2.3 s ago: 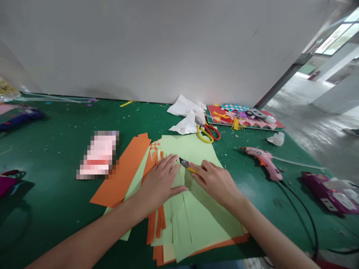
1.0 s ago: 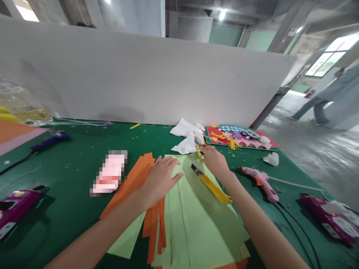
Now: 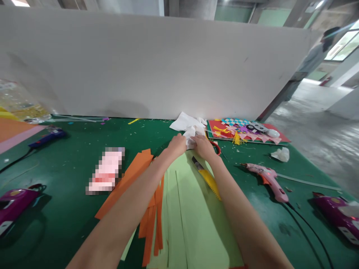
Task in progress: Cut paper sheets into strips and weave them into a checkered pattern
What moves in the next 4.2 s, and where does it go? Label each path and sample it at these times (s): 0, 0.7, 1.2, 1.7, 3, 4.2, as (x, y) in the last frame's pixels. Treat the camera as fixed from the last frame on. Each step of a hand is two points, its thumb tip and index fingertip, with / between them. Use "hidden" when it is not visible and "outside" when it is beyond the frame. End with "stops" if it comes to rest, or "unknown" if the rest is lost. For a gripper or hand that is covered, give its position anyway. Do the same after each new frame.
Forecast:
white tissue: (190, 137) (195, 133) (193, 142) (192, 139) (169, 226) hidden
scissors with red and yellow handles: (213, 145) (213, 146) (214, 148) hidden (202, 148) (202, 148)
left hand: (189, 145)/(187, 140) (202, 136)/(200, 139) (192, 146)/(188, 146) (192, 134)/(179, 138) (172, 196)/(170, 197) (178, 187)/(190, 197)

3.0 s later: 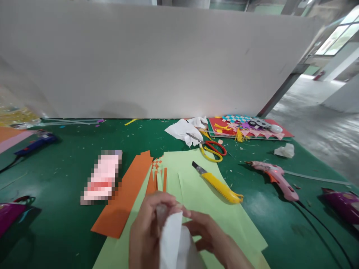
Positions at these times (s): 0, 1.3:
left hand: (177, 205)/(175, 206) (182, 193)/(196, 203)

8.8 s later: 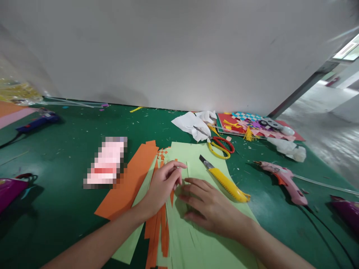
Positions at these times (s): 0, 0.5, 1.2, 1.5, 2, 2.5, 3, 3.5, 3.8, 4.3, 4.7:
light green paper strip: (190, 224) (194, 196) (195, 198) (174, 182) (192, 185) (202, 182) (218, 167) (215, 168) (209, 175) (200, 200) (198, 201)
left hand: (181, 169)/(187, 170) (184, 171)/(182, 179) (192, 174)/(193, 182) (180, 163)/(182, 178) (197, 186)/(198, 197) (201, 189)/(201, 195) (197, 182)/(201, 175) (195, 190)/(202, 181) (198, 187)/(201, 193) (200, 190)/(201, 197) (201, 192)/(192, 195)
right hand: (185, 216)/(179, 201) (198, 184)/(194, 184) (196, 202)/(194, 191) (199, 189)/(192, 186) (202, 181)/(197, 194) (208, 173)/(208, 186) (235, 154)/(226, 156) (230, 158)/(220, 160) (212, 173)/(210, 184) (201, 184)/(208, 199) (199, 189)/(205, 203)

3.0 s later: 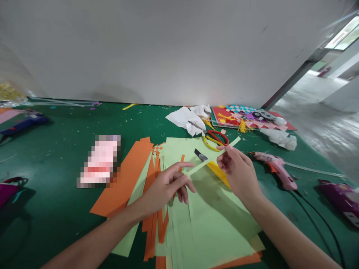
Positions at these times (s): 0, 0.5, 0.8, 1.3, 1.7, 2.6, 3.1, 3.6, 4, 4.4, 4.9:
light green paper strip: (210, 159) (208, 160) (201, 167) (193, 192) (192, 192) (190, 196) (191, 199) (194, 197) stops
left hand: (190, 175)/(195, 168) (188, 182)/(194, 173) (191, 179)/(195, 185) (193, 182)/(194, 189) (194, 184)/(186, 187) (189, 186)/(190, 185) (195, 187)/(187, 181) (194, 178)/(187, 175) (195, 180)/(189, 177) (196, 183)/(192, 180) (196, 183)/(191, 182)
right hand: (227, 146)/(218, 148) (222, 150)/(212, 152) (205, 165)/(203, 176) (194, 177)/(202, 190) (193, 182)/(199, 194) (186, 188)/(187, 181) (190, 178)/(192, 182) (193, 177)/(194, 180) (194, 178)/(193, 180) (193, 180)/(194, 183) (193, 180)/(194, 183)

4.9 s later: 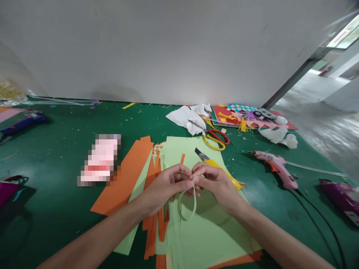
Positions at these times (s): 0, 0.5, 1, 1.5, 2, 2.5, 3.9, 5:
right hand: (194, 179)/(194, 182) (193, 182)/(193, 184) (193, 183)/(193, 183) (193, 182)/(193, 184) (193, 182)/(194, 186) (193, 181)/(192, 181) (193, 182)/(195, 188) (193, 180)/(196, 189)

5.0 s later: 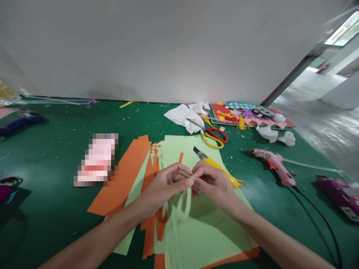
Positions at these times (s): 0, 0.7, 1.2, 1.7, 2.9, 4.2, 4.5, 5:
light green paper strip: (188, 196) (188, 187) (195, 177) (197, 176) (199, 172) (200, 173) (200, 173) (190, 176)
left hand: (195, 180)/(193, 177) (197, 183)/(192, 177) (198, 183)/(193, 183) (199, 186)/(196, 192) (197, 184)/(198, 190) (197, 189)/(202, 190) (197, 188)/(201, 187) (197, 181)/(198, 194)
right hand: (190, 179)/(194, 188) (193, 173)/(198, 181) (198, 167)/(202, 175) (201, 163)/(206, 171) (208, 156)/(210, 163) (209, 155)/(211, 163) (209, 155)/(211, 163) (190, 176)/(189, 177)

